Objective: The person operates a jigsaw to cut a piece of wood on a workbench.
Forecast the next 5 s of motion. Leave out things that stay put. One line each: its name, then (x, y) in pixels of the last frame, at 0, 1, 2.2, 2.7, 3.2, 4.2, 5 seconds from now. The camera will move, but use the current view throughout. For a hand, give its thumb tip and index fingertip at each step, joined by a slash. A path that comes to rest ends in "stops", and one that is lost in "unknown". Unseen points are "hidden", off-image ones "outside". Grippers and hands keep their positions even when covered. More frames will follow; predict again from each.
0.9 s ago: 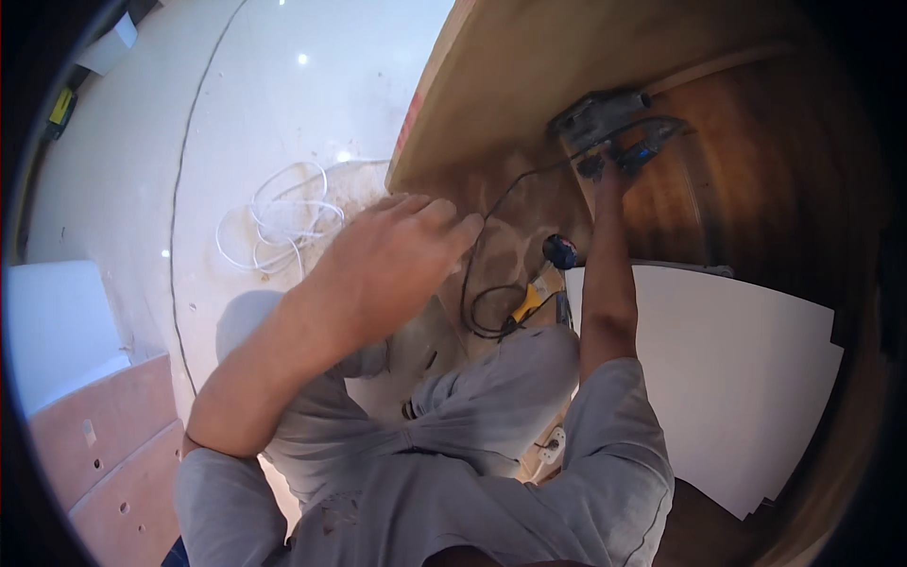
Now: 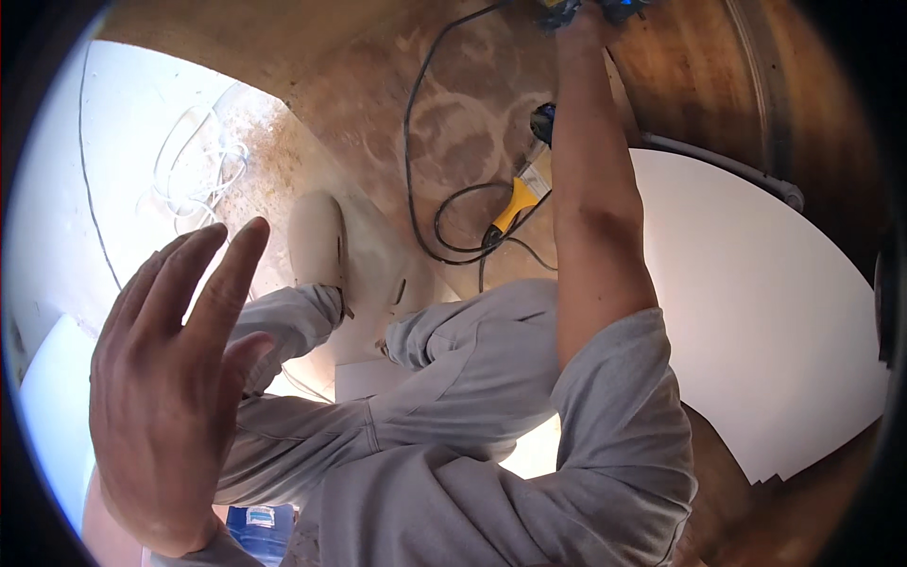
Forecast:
gray and blue corded power tool: (584, 9) (483, 1) (421, 21) (441, 57) (427, 10) (371, 11) outside
left hand: (247, 344)/(254, 218) (239, 335)/(234, 227) (168, 244)/(159, 208) (430, 18)/outside outside (440, 33)/outside (359, 312)/(353, 270)
right hand: outside (498, 20)/(535, 26) (425, 50)/(476, 53) (417, 51)/(457, 50) (441, 29)/(480, 23) (425, 52)/(470, 42) (491, 23)/(508, 27)

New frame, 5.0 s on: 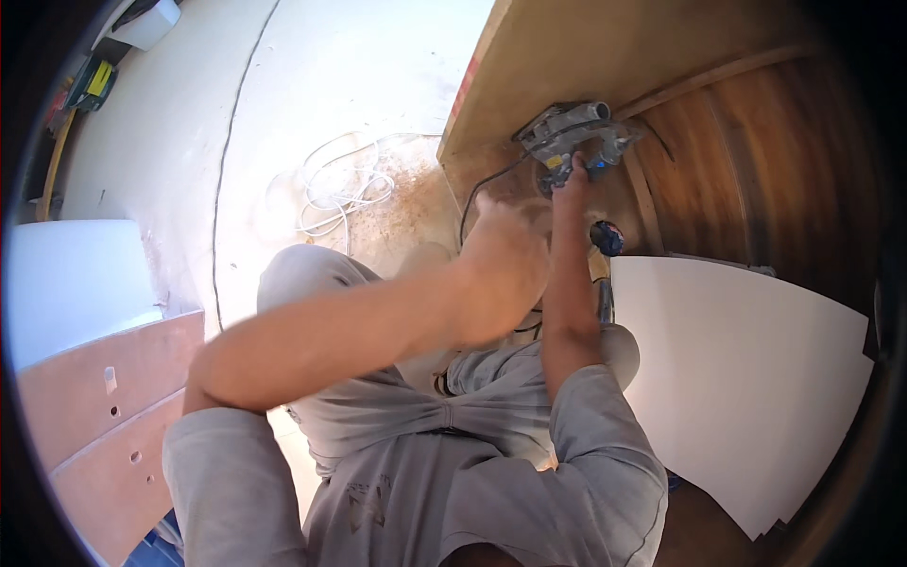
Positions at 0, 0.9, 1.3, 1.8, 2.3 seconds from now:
gray and blue corded power tool: (572, 136) (488, 152) (486, 149) (475, 155) (528, 137)
left hand: (502, 266)/(502, 246) (467, 273)/(462, 271) (473, 269)/(467, 267) (476, 270)/(469, 268) (474, 254)/(471, 252)
right hand: (567, 152)/(576, 157) (488, 168)/(520, 181) (488, 168)/(514, 179) (482, 174)/(513, 185) (537, 158)/(558, 169)

